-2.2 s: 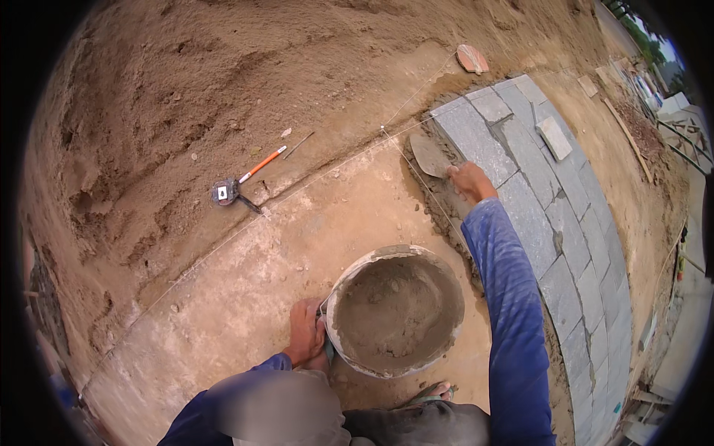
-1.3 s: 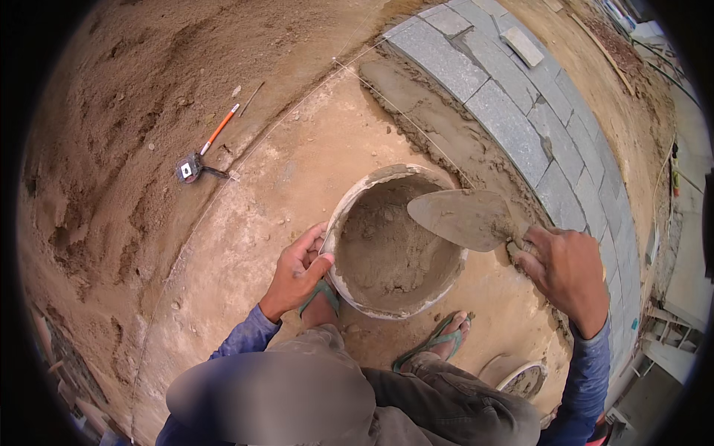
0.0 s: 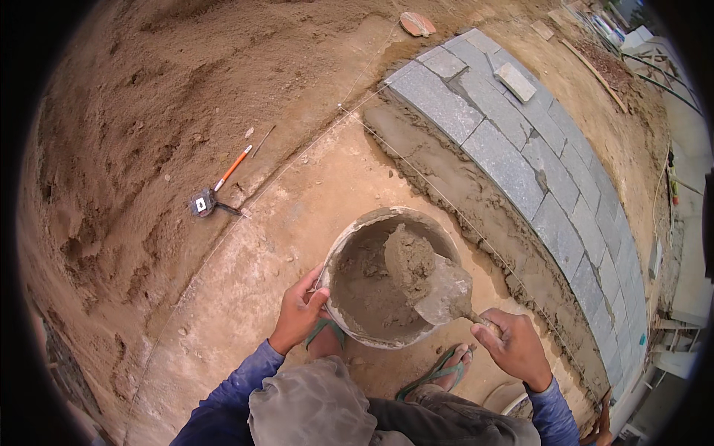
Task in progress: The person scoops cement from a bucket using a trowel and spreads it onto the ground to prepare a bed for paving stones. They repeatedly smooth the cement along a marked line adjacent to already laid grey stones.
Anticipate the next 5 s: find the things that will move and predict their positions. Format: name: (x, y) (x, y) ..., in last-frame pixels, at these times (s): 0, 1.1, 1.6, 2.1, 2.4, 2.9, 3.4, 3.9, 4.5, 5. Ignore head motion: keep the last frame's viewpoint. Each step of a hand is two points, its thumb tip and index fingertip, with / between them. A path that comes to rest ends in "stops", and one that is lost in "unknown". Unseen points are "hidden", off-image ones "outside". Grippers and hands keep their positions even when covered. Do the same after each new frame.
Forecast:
metal trowel with wooden handle: (442, 292) (397, 130) (405, 136) (424, 145) (481, 191) (468, 290) (497, 279) (480, 210) (488, 269) (418, 320)
white cement-stained bucket: (390, 278) (393, 289) (392, 286) (386, 282) (387, 280) (420, 286) (411, 284) (385, 274) (441, 289) (434, 291)
left hand: (330, 289)/(326, 266) (328, 319)/(326, 299) (332, 314)/(329, 296) (326, 311)/(323, 299) (320, 304)/(323, 292) (366, 285)/(374, 258) (349, 282)/(351, 253) (319, 281)/(324, 267) (402, 264)/(407, 240) (394, 276)/(400, 254)
right hand: (477, 327)/(485, 326) (415, 132)/(423, 149) (422, 146)/(433, 155) (438, 155)/(450, 159) (495, 206)/(503, 214) (502, 318)/(510, 313) (518, 322)/(530, 320) (504, 230)/(509, 227) (503, 309)/(512, 300) (434, 355)/(444, 352)

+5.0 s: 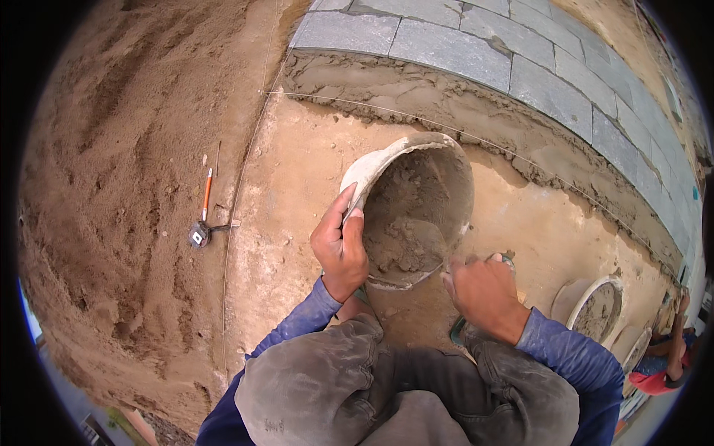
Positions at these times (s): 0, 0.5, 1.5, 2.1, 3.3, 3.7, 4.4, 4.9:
metal trowel with wooden handle: (418, 248) (410, 224) (343, 64) (359, 69) (395, 191) (386, 234) (426, 70) (421, 89)
white cement-stained bucket: (407, 210) (371, 200) (341, 213) (340, 216) (366, 194) (360, 193) (339, 206) (338, 208)
left hand: (353, 213)/(351, 188) (300, 216)/(300, 199) (279, 252)/(280, 238) (276, 255)/(278, 241) (306, 200)/(302, 178) (295, 207)/(293, 188) (269, 233)/(270, 220) (269, 235)/(272, 222)
right hand: (451, 280)/(463, 274) (455, 255)/(463, 249) (361, 61)/(380, 59) (382, 73)/(399, 72) (432, 225)/(434, 215) (424, 258)/(440, 249) (446, 97)/(461, 91) (445, 99)/(459, 103)

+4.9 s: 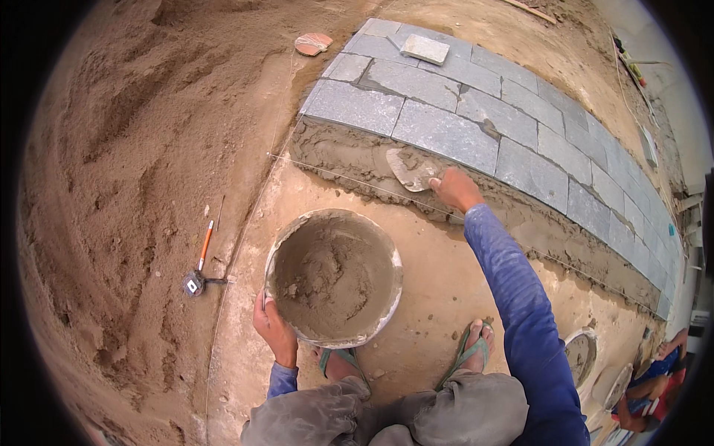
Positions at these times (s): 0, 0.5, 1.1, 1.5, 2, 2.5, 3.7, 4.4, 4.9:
metal trowel with wooden handle: (415, 172) (399, 179) (446, 255) (374, 275) (389, 307) (535, 240) (434, 253) (381, 316) (547, 267)
white cement-stained bucket: (334, 279) (329, 277) (371, 269) (382, 268) (384, 268) (360, 277) (377, 277) (369, 278) (349, 271)
left hand: (268, 298)/(270, 285) (264, 298)/(264, 287) (318, 262)/(317, 241) (334, 256)/(333, 234) (332, 256)/(335, 235) (301, 273)/(302, 251) (343, 252)/(338, 237) (314, 267)/(313, 249) (287, 258)/(289, 246)
right hand: (436, 182)/(447, 185) (421, 191)/(433, 193) (484, 281)/(491, 272) (395, 309)/(399, 303) (421, 330)/(425, 329) (523, 258)/(531, 257) (472, 280)/(477, 270) (408, 336)/(417, 334) (553, 295)/(556, 290)

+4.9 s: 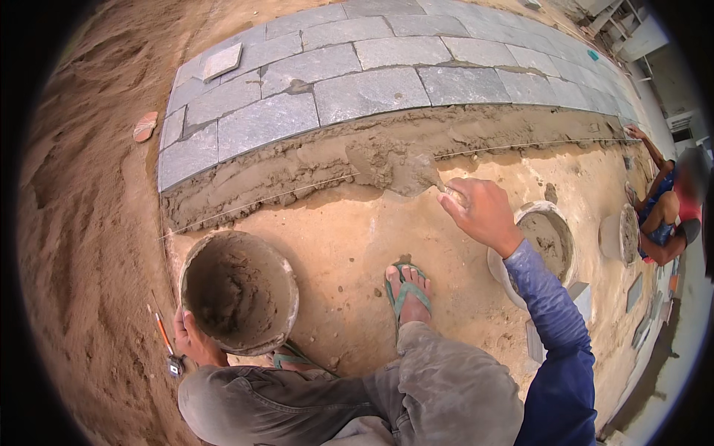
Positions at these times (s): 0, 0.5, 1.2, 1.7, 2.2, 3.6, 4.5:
metal trowel with wooden handle: (413, 175) (400, 149) (315, 160) (417, 137) (447, 138) (330, 279) (464, 172)
white cement-stained bucket: (239, 293) (237, 289) (239, 299) (237, 300) (226, 300) (320, 267) (298, 270)
left hand: (184, 313)/(186, 302) (180, 313)/(181, 304) (192, 329)/(190, 323) (183, 328)/(182, 321) (175, 319)/(174, 314) (274, 283)/(268, 271) (229, 284)/(229, 276)
right hand: (438, 200)/(446, 191) (426, 158)/(439, 157) (343, 159)/(359, 162) (438, 144)/(451, 145) (479, 145)/(487, 145) (365, 292)/(368, 285) (495, 186)/(494, 180)

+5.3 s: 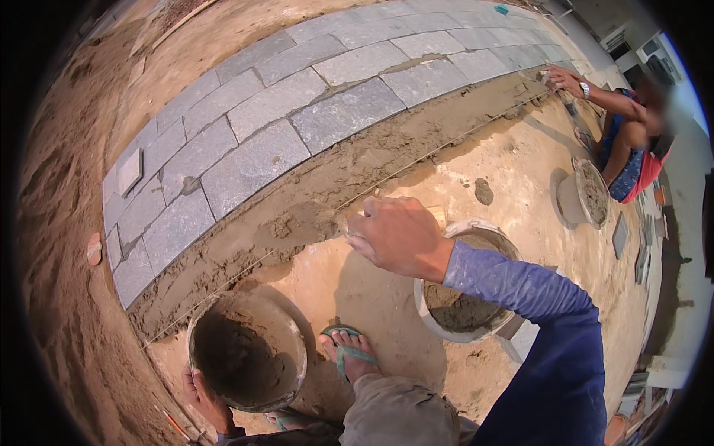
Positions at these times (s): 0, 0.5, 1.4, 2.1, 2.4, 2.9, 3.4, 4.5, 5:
metal trowel with wooden handle: (321, 222) (267, 360) (259, 352) (434, 117) (406, 142) (457, 119) (405, 158) (413, 145) (313, 223)
white cement-stained bucket: (247, 349) (241, 353) (241, 355) (236, 362) (230, 369) (229, 374) (233, 373) (239, 370) (237, 364)
left hand: (194, 376)/(195, 367) (203, 372)/(202, 361) (190, 377)/(192, 366) (192, 397)/(189, 382) (187, 395)/(183, 396) (187, 398)/(183, 400) (189, 404)/(187, 405) (196, 405)/(193, 404) (193, 399)/(205, 405)
right hand: (352, 242)/(359, 227) (297, 367)/(299, 362) (297, 354)/(312, 343) (454, 140)/(461, 136) (430, 148)/(443, 151) (473, 125)/(474, 141) (420, 167)/(420, 184) (434, 150)/(449, 153) (329, 227)/(345, 238)

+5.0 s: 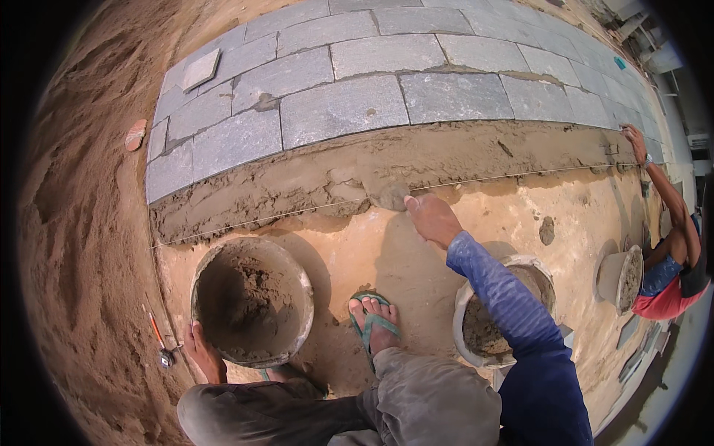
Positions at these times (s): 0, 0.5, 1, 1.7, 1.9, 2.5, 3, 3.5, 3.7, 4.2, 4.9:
metal trowel with wooden handle: (389, 192) (528, 158) (389, 163) (274, 247) (262, 287) (284, 268) (288, 328) (302, 260) (335, 186) (314, 181) (340, 172)
white cement-stained bucket: (252, 301) (252, 303) (251, 307) (259, 299) (257, 305) (266, 308) (265, 307) (235, 325) (230, 330) stops
left hand: (193, 323)/(202, 330) (194, 329)/(192, 324) (197, 331)/(207, 332) (214, 307)/(217, 298) (222, 307)/(221, 296) (233, 309)/(230, 296) (230, 321)/(226, 308) (195, 354)/(195, 342) (195, 354)/(195, 344) (187, 345)/(191, 338) (184, 351)/(186, 342)
right hand: (404, 204)/(414, 220) (541, 170)/(553, 179) (425, 171)/(440, 165) (314, 245)/(312, 232) (298, 298)/(293, 290) (326, 281)/(320, 270) (314, 338)/(334, 331) (335, 271)/(357, 257) (347, 205)/(369, 195) (338, 172)/(353, 162) (369, 161)/(390, 161)

